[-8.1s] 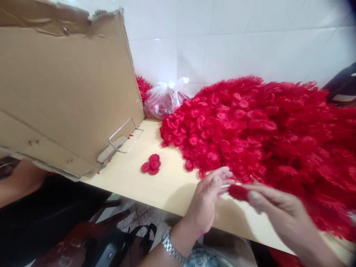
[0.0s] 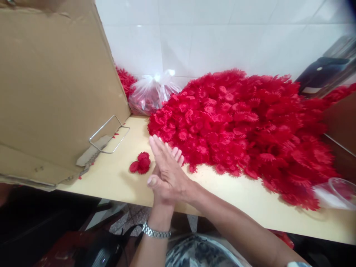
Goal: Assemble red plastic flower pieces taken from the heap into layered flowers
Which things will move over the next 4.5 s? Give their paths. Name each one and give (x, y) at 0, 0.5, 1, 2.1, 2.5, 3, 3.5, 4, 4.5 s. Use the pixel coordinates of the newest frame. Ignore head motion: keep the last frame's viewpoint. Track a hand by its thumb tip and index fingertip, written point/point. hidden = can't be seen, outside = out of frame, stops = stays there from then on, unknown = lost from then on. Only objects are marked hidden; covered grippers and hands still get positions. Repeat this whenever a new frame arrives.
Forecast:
layered red plastic flower: hidden hidden hidden hidden hidden (167, 168) (181, 170) (180, 179) (191, 187)
left hand: (149, 163)/(166, 145) (138, 164)/(148, 142) unknown
right hand: (141, 184)/(147, 140) (124, 182)/(134, 148) (131, 169)/(140, 139) (143, 163)/(147, 137) (148, 156)/(151, 133) (172, 156)/(168, 158) (185, 174)/(182, 170) (185, 181)/(185, 176) (190, 184)/(196, 187)

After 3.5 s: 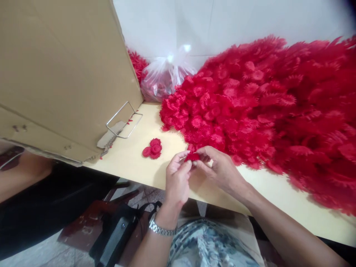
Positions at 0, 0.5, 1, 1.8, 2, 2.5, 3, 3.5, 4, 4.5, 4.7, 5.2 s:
layered red plastic flower: (192, 157) (191, 166) (202, 175) (195, 167) (194, 164) (195, 169) (197, 169) (200, 167) (196, 167) (196, 167) (203, 166) (198, 169)
left hand: (192, 160)/(189, 151) (196, 165)/(197, 154) (200, 168)/(208, 157) (198, 166)/(199, 155) (197, 165)/(198, 155) (198, 169)/(200, 159) (200, 170)/(200, 154) (203, 164)/(203, 156) (196, 162)/(199, 155) (194, 160)/(198, 152) (200, 161)/(205, 157) (200, 163)/(203, 158)
right hand: (197, 161)/(193, 157) (196, 169)/(196, 163) (201, 172)/(208, 175) (226, 138)/(218, 138) (227, 128)/(220, 123) (235, 133)/(229, 129) (225, 131)/(215, 123) (201, 163)/(197, 163) (220, 122)/(213, 121) (206, 153)/(201, 150) (200, 170)/(197, 165) (216, 144)/(211, 147)

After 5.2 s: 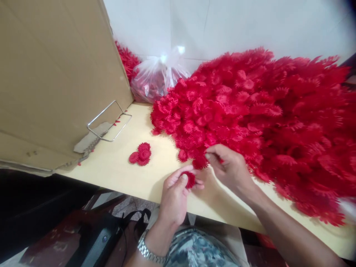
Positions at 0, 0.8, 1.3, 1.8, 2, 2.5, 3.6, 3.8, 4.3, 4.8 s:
layered red plastic flower: (189, 179) (192, 179) (186, 178) (190, 175) (187, 172) (186, 177) (188, 170) (184, 170) (187, 173) (193, 178)
left hand: (191, 173)/(194, 167) (188, 170)/(195, 169) (176, 167)/(189, 164) (189, 169)/(193, 165) (187, 165)/(189, 163) (185, 168)/(189, 167) (186, 163)/(189, 158) (179, 162)/(185, 157) (180, 163)/(189, 159) (192, 169)/(198, 168)
right hand: (208, 153)/(203, 156) (190, 173)/(182, 175) (201, 146)/(195, 139) (191, 167)/(183, 172) (189, 165)/(181, 164) (196, 164)/(188, 169) (195, 129)/(191, 133) (204, 127)/(193, 122) (212, 145)/(201, 145) (193, 170)/(188, 173)

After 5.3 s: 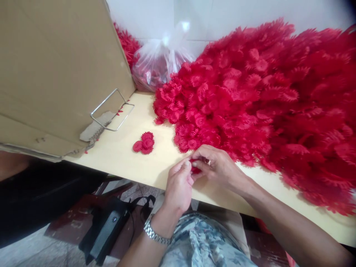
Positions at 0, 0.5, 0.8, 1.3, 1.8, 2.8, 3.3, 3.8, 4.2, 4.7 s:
layered red plastic flower: (195, 168) (188, 164) (191, 166) (187, 163) (193, 165) (188, 161) (191, 164) (187, 161) (192, 163) (191, 163)
left hand: (195, 159)/(200, 155) (182, 155)/(190, 152) (191, 158)/(196, 161) (183, 155)/(190, 151) (193, 160)/(199, 163) (183, 157)/(187, 150) (189, 157)/(195, 159) (185, 156)/(190, 160) (191, 159)/(195, 162) (190, 163)/(191, 159)
right hand: (195, 162)/(192, 165) (201, 147)/(197, 139) (191, 161)/(188, 164) (215, 127)/(207, 118) (193, 163)/(193, 162) (216, 118)/(207, 114) (189, 160)/(183, 160) (219, 126)/(211, 117) (191, 159)/(193, 164) (197, 160)/(188, 163)

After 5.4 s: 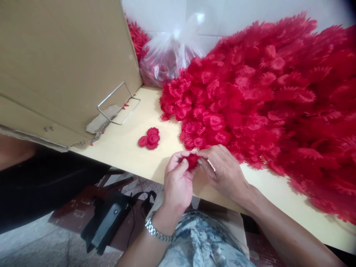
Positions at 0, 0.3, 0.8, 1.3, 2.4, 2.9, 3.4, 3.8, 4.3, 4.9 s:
layered red plastic flower: (191, 161) (190, 162) (193, 166) (171, 152) (194, 167) (196, 150) (193, 145) (196, 159) (199, 162) (205, 171)
red plastic flower piece: hidden hidden (196, 172) (208, 186) (230, 149) (236, 152) hidden hidden hidden hidden
left hand: (191, 160)/(189, 155) (195, 161)/(191, 155) (193, 156)/(192, 153) (182, 146)/(181, 146) (199, 155)/(201, 157) (211, 143)/(207, 154) (201, 142)/(200, 132) (205, 158)/(202, 153) (206, 158)/(201, 169) (203, 158)/(203, 178)
right hand: (202, 161)/(194, 158) (199, 166)/(197, 163) (208, 177)/(202, 186) (221, 172)/(215, 183) (227, 144)/(232, 158) (238, 132)/(231, 158) (226, 141)/(225, 145) (236, 123)/(232, 115) (234, 135)/(225, 136) (202, 172)/(209, 175)

